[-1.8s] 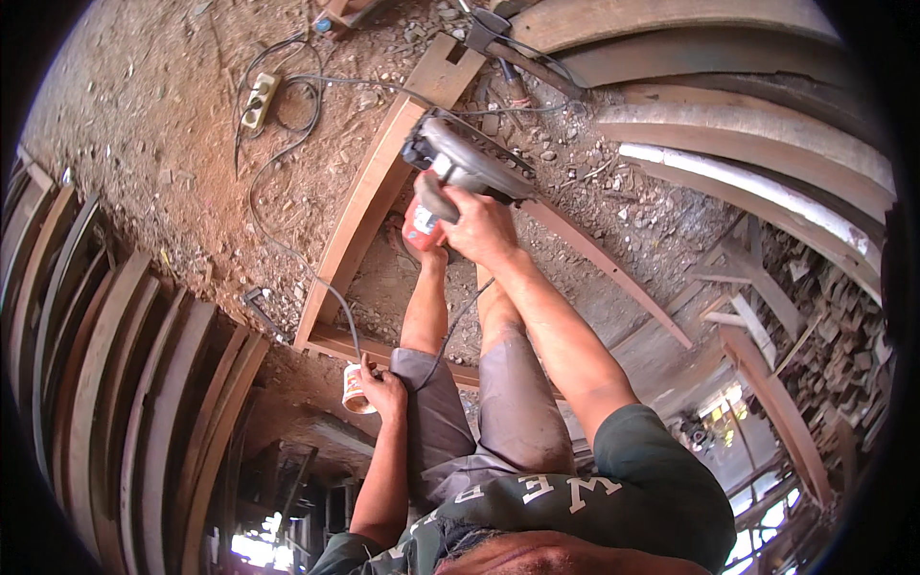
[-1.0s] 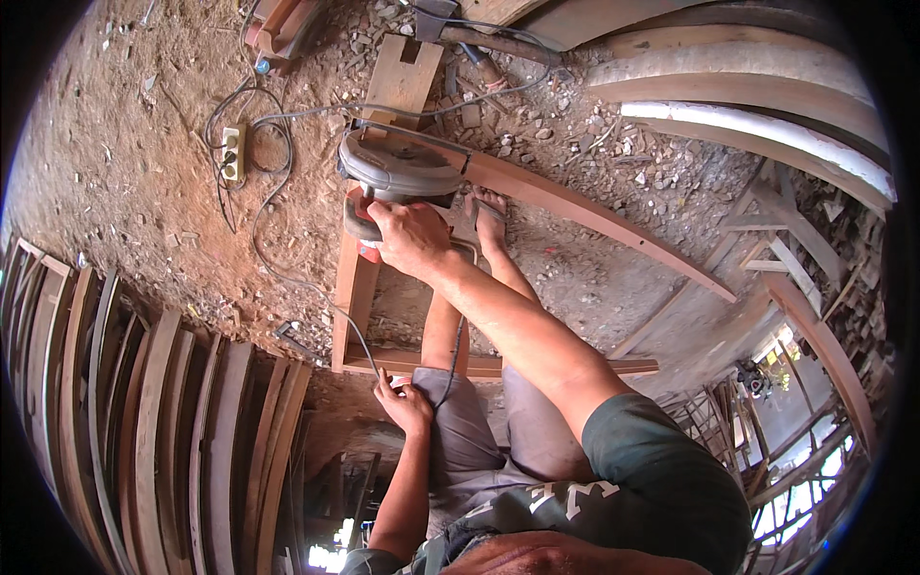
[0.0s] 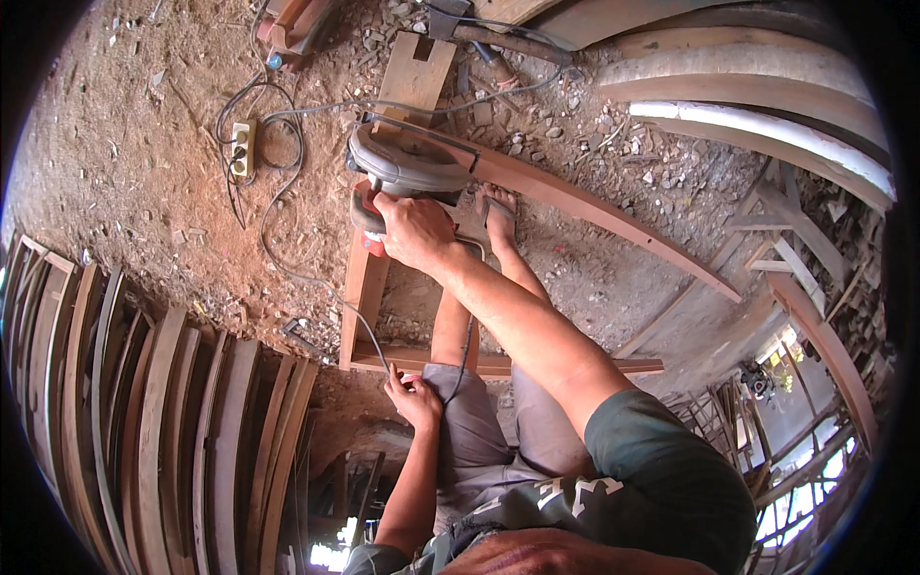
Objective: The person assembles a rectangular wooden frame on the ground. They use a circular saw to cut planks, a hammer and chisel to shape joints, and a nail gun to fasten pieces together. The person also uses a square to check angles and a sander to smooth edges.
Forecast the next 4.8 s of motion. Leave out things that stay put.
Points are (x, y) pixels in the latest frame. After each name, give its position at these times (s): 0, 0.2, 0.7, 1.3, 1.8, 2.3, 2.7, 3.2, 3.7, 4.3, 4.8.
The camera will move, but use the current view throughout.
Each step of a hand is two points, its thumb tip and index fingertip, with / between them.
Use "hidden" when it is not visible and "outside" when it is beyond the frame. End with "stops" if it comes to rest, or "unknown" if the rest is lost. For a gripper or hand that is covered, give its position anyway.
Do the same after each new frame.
red and grey circular saw: (405, 172) (403, 172) (396, 170) (383, 168) (338, 255) (253, 532) (324, 484) (345, 440) (341, 403) stops
black power cord of the saw: (375, 342) (376, 344) (375, 342) (377, 342) (404, 336) (425, 326) (410, 334) (348, 314) (285, 280) stops
left hand: (413, 381)/(392, 365) (412, 380)/(392, 365) (412, 379)/(391, 364) (412, 383)/(389, 367) (424, 383)/(398, 371) (438, 386)/(425, 372) (427, 388)/(422, 372) (374, 372)/(374, 358) (286, 340)/(285, 318) stops
right hand: (389, 224)/(385, 210) (388, 227)/(384, 206) (384, 222)/(378, 203) (361, 216)/(356, 196) (381, 280)/(361, 243) (287, 513)/(266, 507) (330, 478)/(327, 473) (348, 435)/(350, 429) (342, 391)/(345, 387) stops

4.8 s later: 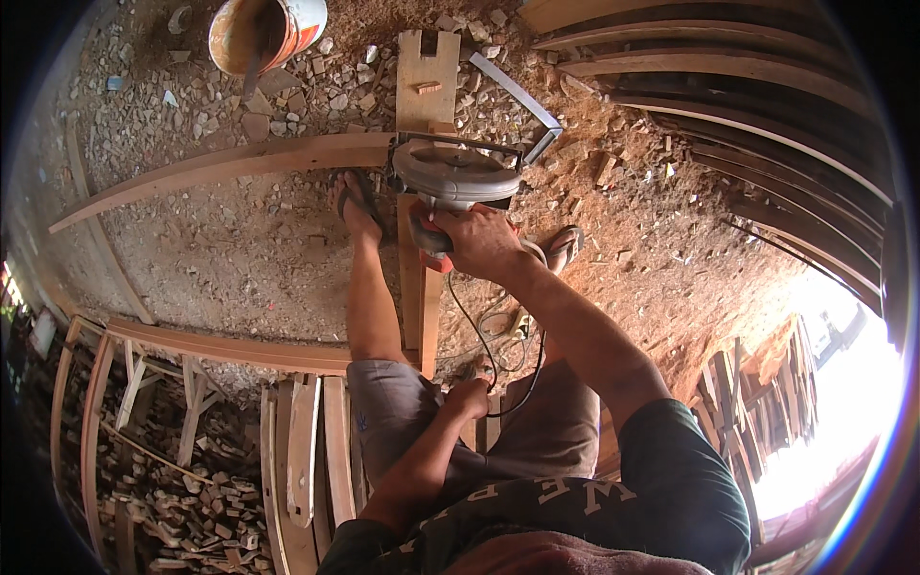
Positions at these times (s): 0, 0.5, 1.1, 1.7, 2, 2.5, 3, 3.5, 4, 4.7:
red and grey circular saw: (453, 187) (454, 184) (457, 183) (477, 181) (559, 206) (693, 211) (675, 199) (668, 196) stops
black power cord of the saw: (490, 356) (491, 354) (491, 355) (479, 358) (467, 347) (495, 274) stops
left hand: (480, 401)/(482, 394) (486, 399)/(483, 393) (487, 398)/(485, 389) (485, 395)/(480, 383) (483, 375)/(475, 363) (503, 369)/(490, 355) (500, 378)/(490, 364) (487, 362)/(479, 350) (356, 339)/(358, 314) (287, 354)/(290, 321)
right hand: (448, 246)/(438, 219) (454, 245)/(440, 219) (462, 240)/(442, 218) (454, 243)/(433, 217) (517, 262)/(508, 224) (660, 212)/(662, 203) (637, 187)/(637, 178) (635, 221)/(640, 201) (467, 432)/(468, 427) (330, 418)/(331, 410)

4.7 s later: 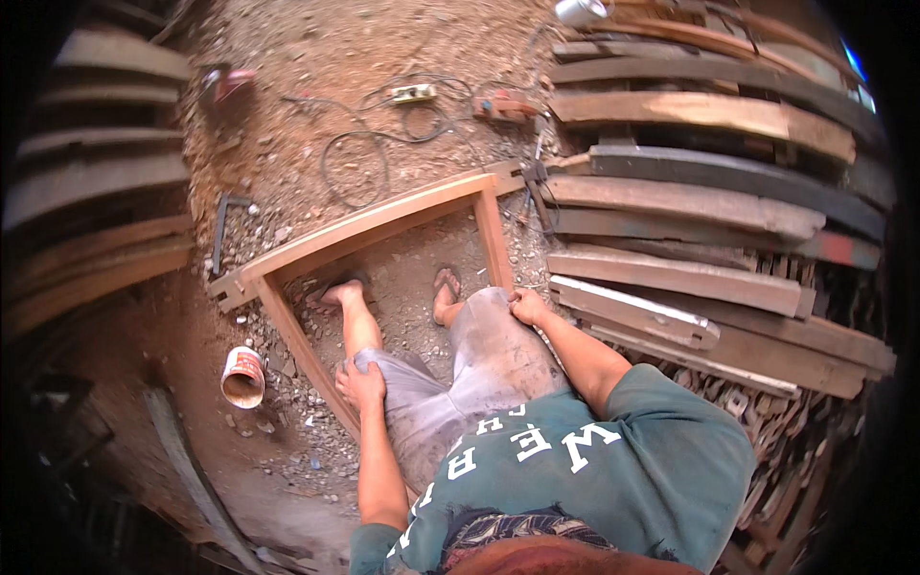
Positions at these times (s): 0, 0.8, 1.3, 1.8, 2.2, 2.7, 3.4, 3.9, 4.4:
wooden-handled hatchet: (538, 190) (538, 190) (531, 191) (548, 181) (575, 178) (595, 210) (560, 272) (588, 244) (570, 179)
wide chisel with wooden handle: hidden (527, 210) (532, 206) (537, 201) (570, 161) (535, 128) (533, 166) (534, 167) (531, 173)
left hand: (373, 363)/(352, 358) (442, 330)/(430, 308) (449, 330)/(434, 307) (490, 239)/(505, 219) (558, 169)/(579, 169) (555, 121)/(546, 106) (534, 175)/(532, 165) (535, 178)/(534, 169) (533, 185)/(536, 176)
right hand: (513, 306)/(511, 302) (529, 216)/(545, 209) (526, 214)/(528, 212) (540, 201)/(533, 193) (579, 152)/(573, 141) (571, 222)/(570, 224) (537, 290)/(542, 294) (572, 263)/(572, 264) (560, 184)/(563, 187)

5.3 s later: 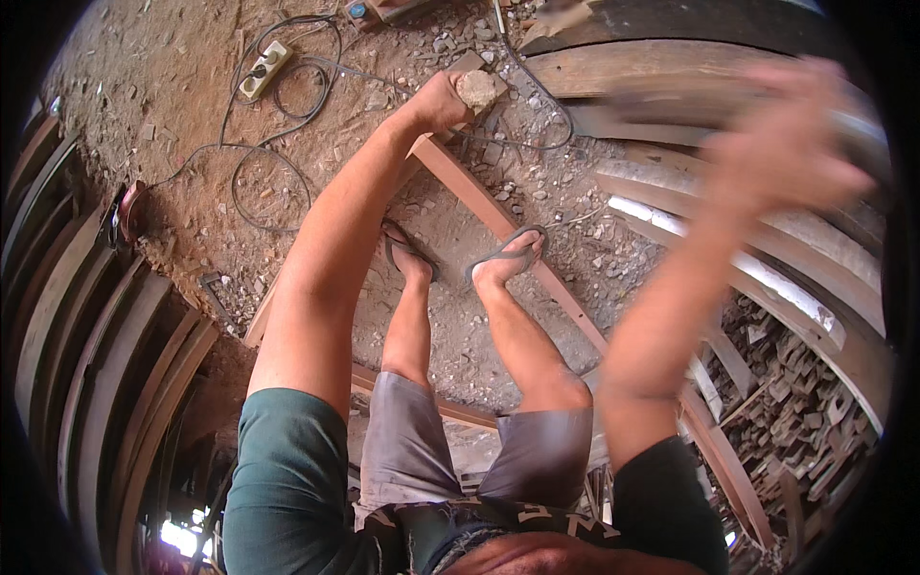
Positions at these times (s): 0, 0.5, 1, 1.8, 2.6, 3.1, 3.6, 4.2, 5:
wooden-handled hatchet: (704, 108) (603, 208) (352, 27) (243, 202) (661, 205) (501, 194) (349, 241) (226, 297) (163, 451)
wide chisel with wooden handle: (474, 95) (322, 145) (370, 156) (378, 138) (340, 302) (314, 416) (279, 435) (246, 378) (233, 364)
left hand: (473, 114)/(482, 96) (308, 120)/(316, 121) (372, 144)/(365, 143) (385, 125)/(380, 129) (335, 298)/(330, 295) (305, 421)/(312, 413) (272, 432)/(272, 431) (239, 371)/(238, 372) (232, 365)/(233, 361)
right hand: (638, 31)/(672, 26) (581, 236)/(589, 209) (354, 93)/(368, 55) (189, 230)/(175, 228) (667, 253)/(673, 238) (518, 244)/(528, 222) (382, 284)/(383, 250) (247, 318)/(241, 309) (172, 450)/(167, 448)

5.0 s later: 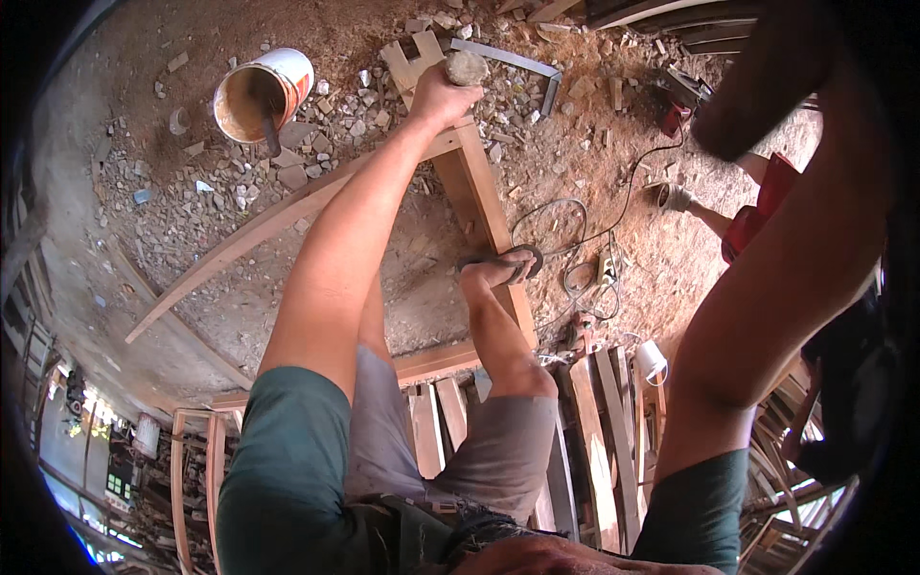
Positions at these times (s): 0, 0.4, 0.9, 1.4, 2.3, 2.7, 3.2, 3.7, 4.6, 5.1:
wooden-handled hatchet: (762, 86) (463, 19) (477, 77) (601, 208) (659, 379) (558, 222) (556, 221) (501, 209) outside outside
wide chisel with wooden handle: (463, 75) (435, 80) (450, 96) (457, 146) (511, 170) (507, 157) (495, 147) (341, 36) (342, 44) (342, 44)
left hand: (472, 88)/(463, 71) (477, 90)/(468, 76) (473, 91)/(460, 74) (463, 166)/(451, 145) (496, 194)/(512, 184) (503, 177)/(509, 171) (479, 174)/(495, 168) (350, 57)/(358, 50) (344, 313)/(333, 287) unknown
right hand: outside (521, 53)/(529, 39) (512, 107)/(513, 89) (558, 247)/(575, 234) (580, 384)/(584, 382) (512, 235)/(524, 231) (520, 247)/(520, 244) (448, 255)/(454, 250) (452, 259)/(467, 233) unknown

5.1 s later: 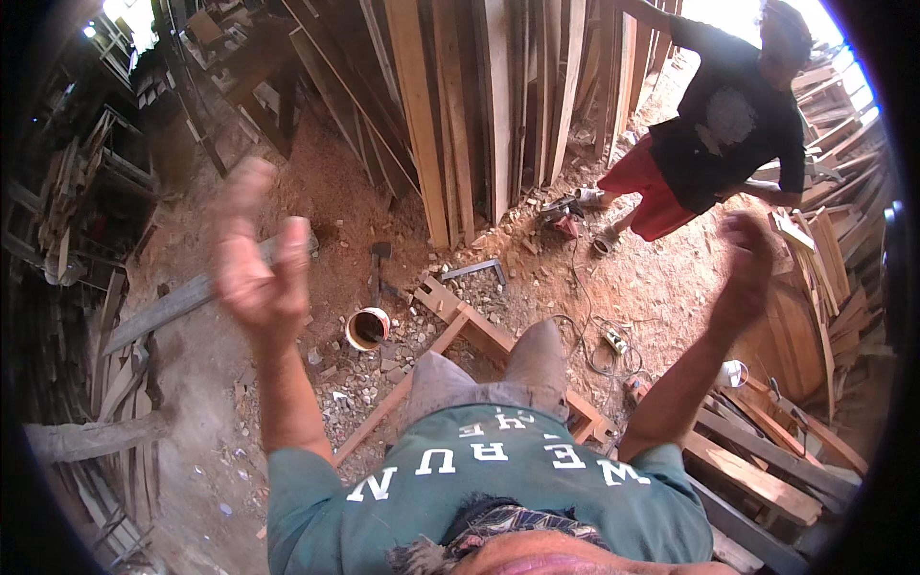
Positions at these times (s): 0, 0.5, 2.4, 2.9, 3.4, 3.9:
right hand: (736, 242)/(742, 214) outside unknown

